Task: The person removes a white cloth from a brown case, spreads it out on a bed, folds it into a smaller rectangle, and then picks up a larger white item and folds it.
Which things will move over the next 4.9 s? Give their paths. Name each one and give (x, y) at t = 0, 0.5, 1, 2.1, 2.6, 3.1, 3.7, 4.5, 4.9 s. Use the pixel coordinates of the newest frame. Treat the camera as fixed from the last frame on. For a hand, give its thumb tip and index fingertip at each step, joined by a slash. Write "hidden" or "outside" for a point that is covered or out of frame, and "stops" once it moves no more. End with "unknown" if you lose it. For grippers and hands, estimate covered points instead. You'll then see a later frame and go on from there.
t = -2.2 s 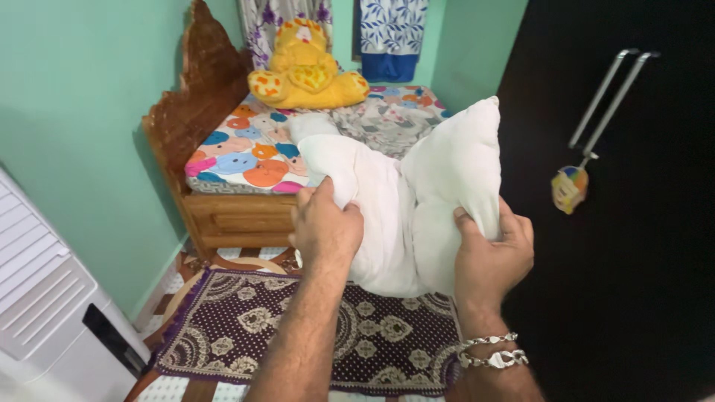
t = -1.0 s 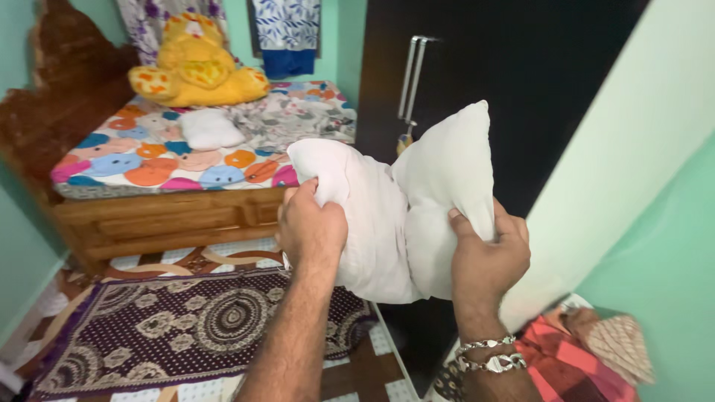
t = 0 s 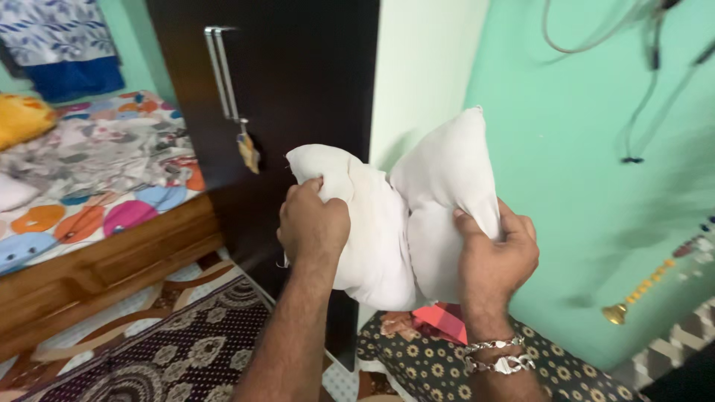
soft creased white pillow: (404, 221) (565, 249) outside outside outside outside outside hidden hidden
left hand: (329, 205)/(319, 181) (461, 223)/(452, 201) (582, 260)/(573, 236) outside/(696, 242) (636, 216)/(621, 198) (496, 168)/(490, 151) (282, 151)/(284, 135) (99, 173)/(108, 149) (23, 157)/(33, 138)
right hand: (461, 216)/(489, 200) (614, 249)/(652, 236) outside outside outside (614, 188)/(611, 170) (406, 157)/(405, 139) (252, 154)/(250, 137) (197, 127)/(195, 113)

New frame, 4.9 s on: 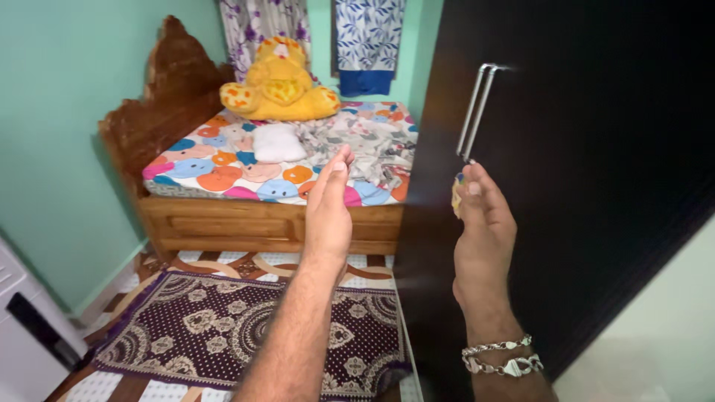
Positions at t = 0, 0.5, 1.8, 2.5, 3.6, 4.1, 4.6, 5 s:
left hand: (337, 165)/(347, 149) (302, 155)/(309, 141) (225, 125)/(237, 116) (208, 110)/(217, 104) (227, 82)/(234, 78) unknown
right hand: (471, 185)/(472, 167) (424, 169)/(423, 155) (318, 136)/(328, 125) (297, 113)/(305, 105) (294, 86)/(301, 82) (289, 81)/(295, 76) (290, 74)/(296, 71) (295, 62)/(299, 60)

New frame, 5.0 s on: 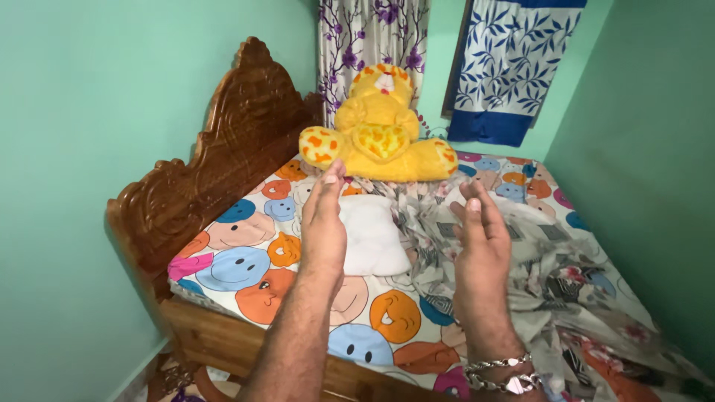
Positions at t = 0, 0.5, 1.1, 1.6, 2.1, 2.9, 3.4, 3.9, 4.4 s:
left hand: (330, 177)/(339, 161) (337, 163)/(340, 152) (330, 131)/(337, 125) (322, 134)/(332, 129) (339, 132)/(344, 128) (351, 147)/(353, 146) (349, 184)/(349, 184) (349, 217)/(339, 223) (353, 222)/(351, 223)
right hand: (475, 199)/(475, 180) (455, 183)/(457, 170) (428, 155)/(433, 146) (408, 153)/(414, 148) (414, 143)/(419, 138) (419, 158)/(421, 155) (407, 190)/(410, 190) (400, 229)/(412, 225) (396, 229)/(405, 237)

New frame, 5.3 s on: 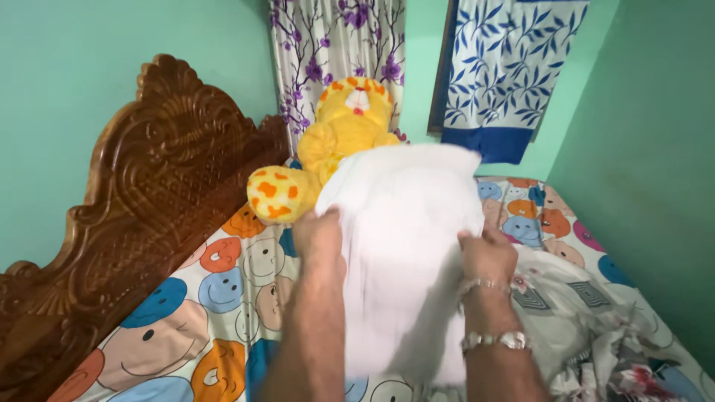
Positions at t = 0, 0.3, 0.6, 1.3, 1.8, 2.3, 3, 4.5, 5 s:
flat rectangular white pillow: (402, 257) (416, 297) (413, 318) (353, 389) outside outside outside hidden hidden
left hand: (339, 204)/(334, 204) (334, 237)/(330, 235) (332, 243)/(328, 245) (266, 280)/(265, 275) (272, 300)/(265, 294) (303, 332)/(304, 323) outside outside outside
right hand: (460, 230)/(477, 223) (486, 255)/(489, 253) (486, 271)/(489, 267) (463, 296)/(471, 299) (486, 333)/(489, 336) (537, 372)/(538, 374) outside outside outside

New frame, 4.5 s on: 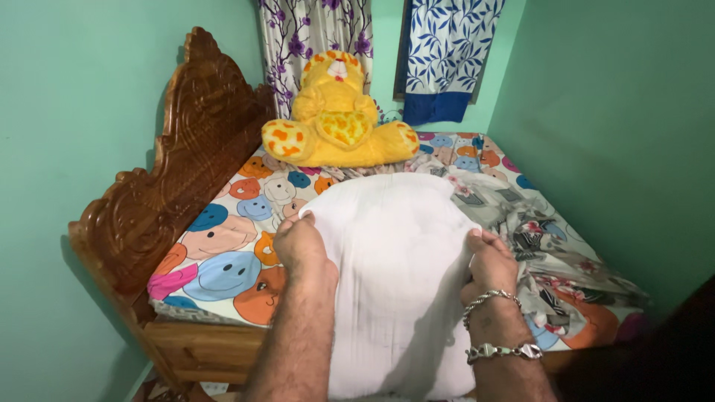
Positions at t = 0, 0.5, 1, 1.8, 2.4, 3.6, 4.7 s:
flat rectangular white pillow: (398, 284) (429, 301) (485, 343) outside outside outside outside
left hand: (310, 217)/(310, 213) (335, 224)/(336, 220) (373, 261)/(369, 256) (355, 324)/(349, 320) (276, 382)/(271, 369) outside outside
right hand: (474, 231)/(474, 231) (507, 243)/(506, 242) (562, 271)/(559, 267) (577, 331)/(573, 322) outside outside outside

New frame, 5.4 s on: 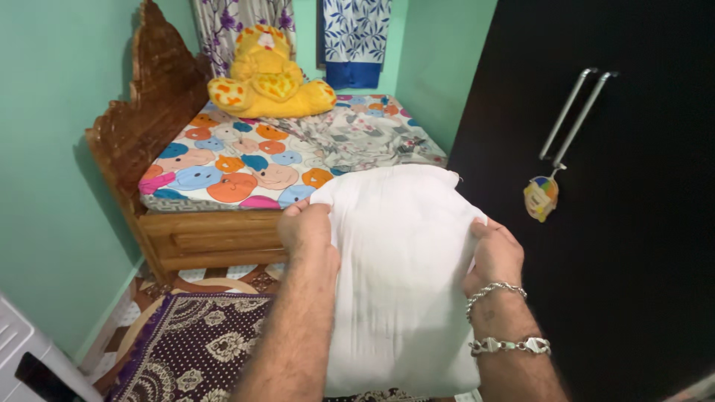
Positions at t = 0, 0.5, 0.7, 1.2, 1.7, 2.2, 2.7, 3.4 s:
flat rectangular white pillow: (400, 278) (458, 330) (491, 361) outside outside outside outside outside
left hand: (328, 203)/(320, 196) (388, 229)/(380, 226) (426, 242)/(420, 239) (560, 308)/(547, 302) outside outside outside unknown
right hand: (477, 221)/(472, 216) (548, 275)/(542, 268) (594, 307)/(585, 299) outside outside outside outside unknown

